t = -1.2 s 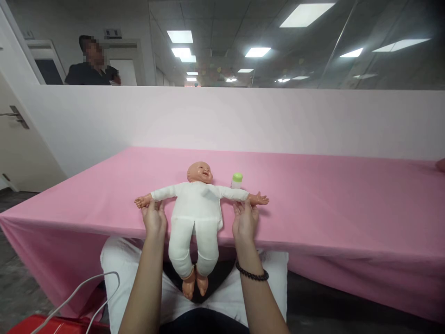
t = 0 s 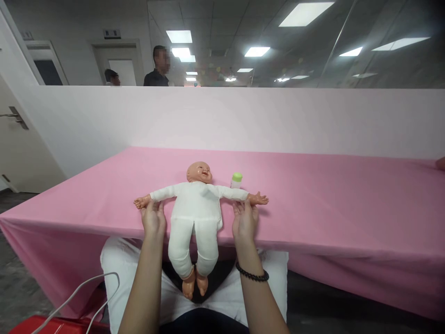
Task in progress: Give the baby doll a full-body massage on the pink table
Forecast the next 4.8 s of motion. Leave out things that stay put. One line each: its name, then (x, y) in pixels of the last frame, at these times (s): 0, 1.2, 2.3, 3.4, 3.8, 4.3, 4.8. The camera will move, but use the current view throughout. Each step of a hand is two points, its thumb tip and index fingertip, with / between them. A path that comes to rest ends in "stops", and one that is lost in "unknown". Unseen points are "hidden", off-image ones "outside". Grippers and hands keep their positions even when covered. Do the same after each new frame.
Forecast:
left hand: (154, 198)/(147, 197) (162, 179)/(158, 175) (152, 173)/(152, 175) stops
right hand: (246, 197)/(250, 194) (236, 180)/(242, 179) (253, 176)/(253, 177) (251, 183)/(251, 183) stops

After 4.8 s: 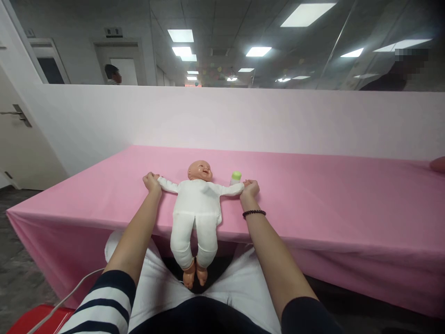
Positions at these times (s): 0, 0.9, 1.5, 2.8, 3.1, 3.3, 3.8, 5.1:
left hand: (154, 173)/(152, 175) (154, 173)/(152, 175) (152, 172)/(152, 174) (154, 174)/(155, 176) (153, 174)/(154, 176) (153, 173)/(152, 176) (154, 172)/(153, 176) (178, 175)/(171, 166)
right hand: (249, 182)/(249, 181) (249, 182)/(249, 181) (249, 182)/(249, 181) (247, 182)/(247, 181) (248, 182)/(248, 181) (249, 182)/(248, 181) (248, 182)/(249, 181) (223, 182)/(227, 170)

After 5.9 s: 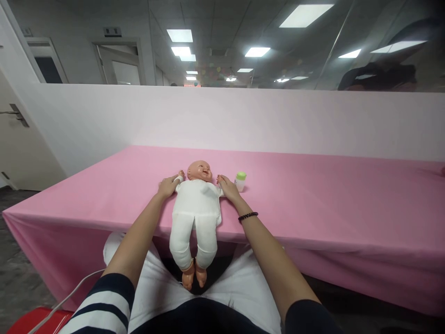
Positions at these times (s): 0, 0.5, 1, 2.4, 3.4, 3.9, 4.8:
left hand: (179, 181)/(180, 177) (173, 185)/(177, 176) (170, 197)/(171, 194) (178, 180)/(180, 176) (170, 195)/(173, 190) (175, 178)/(177, 179) (176, 181)/(178, 182)
right hand: (219, 180)/(218, 178) (229, 188)/(220, 173) (227, 206)/(224, 205) (223, 181)/(218, 180) (229, 202)/(218, 200) (221, 180)/(221, 174) (221, 180)/(220, 181)

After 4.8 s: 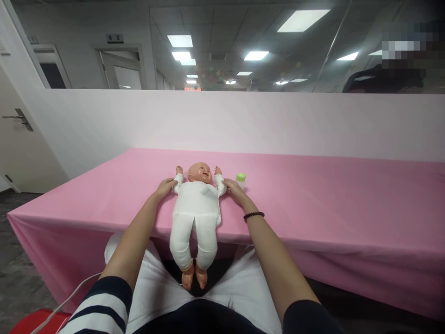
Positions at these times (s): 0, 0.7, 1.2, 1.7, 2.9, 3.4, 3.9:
left hand: (177, 183)/(179, 183) (170, 193)/(173, 189) (176, 188)/(179, 184) (177, 180)/(172, 174) (174, 193)/(175, 187) (169, 195)/(173, 191) (175, 195)/(177, 185)
right hand: (222, 182)/(220, 183) (228, 200)/(221, 198) (225, 197)/(219, 188) (219, 182)/(221, 178) (225, 196)/(221, 189) (229, 198)/(222, 194) (230, 182)/(230, 178)

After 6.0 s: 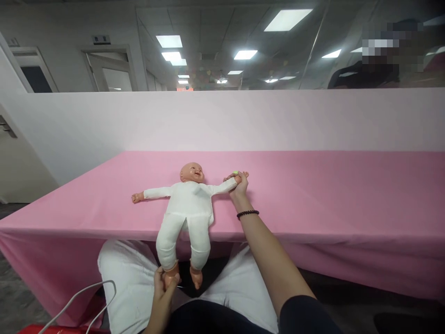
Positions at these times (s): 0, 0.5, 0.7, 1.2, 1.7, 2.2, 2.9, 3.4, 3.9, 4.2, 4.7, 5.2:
left hand: (177, 272)/(169, 263) (155, 240)/(145, 236) (148, 224)/(136, 222) (182, 195)/(176, 191) (189, 195)/(184, 194) (160, 225)/(146, 225) (157, 232)/(142, 231) (192, 200)/(185, 200) (142, 245)/(128, 245) (138, 266)/(123, 268) (179, 199)/(172, 199) (131, 230)/(123, 231)
right hand: (238, 170)/(238, 175) (219, 171)/(221, 174) (218, 170)/(218, 173) (204, 185)/(203, 176) (203, 196)/(197, 183) (223, 168)/(222, 167) (218, 173)/(216, 165) (203, 198)/(197, 187) (236, 181)/(239, 179) (236, 183)/(239, 182) (196, 195)/(188, 184) (230, 178)/(236, 172)

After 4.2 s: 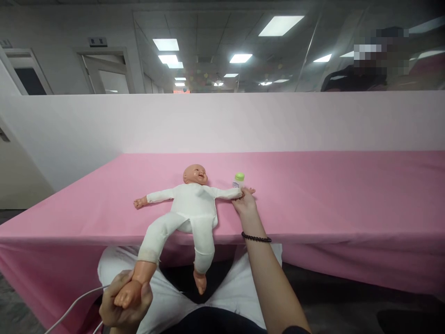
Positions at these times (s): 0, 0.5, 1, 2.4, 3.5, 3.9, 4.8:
left hand: (144, 273)/(129, 276) (184, 202)/(177, 203) (136, 236)/(128, 237) (132, 252)/(127, 253) unknown
right hand: (239, 185)/(242, 184) (200, 198)/(192, 186) (233, 180)/(240, 174) (239, 185)/(244, 181) (230, 181)/(236, 175) (238, 183)/(244, 179) (237, 187)/(243, 183)

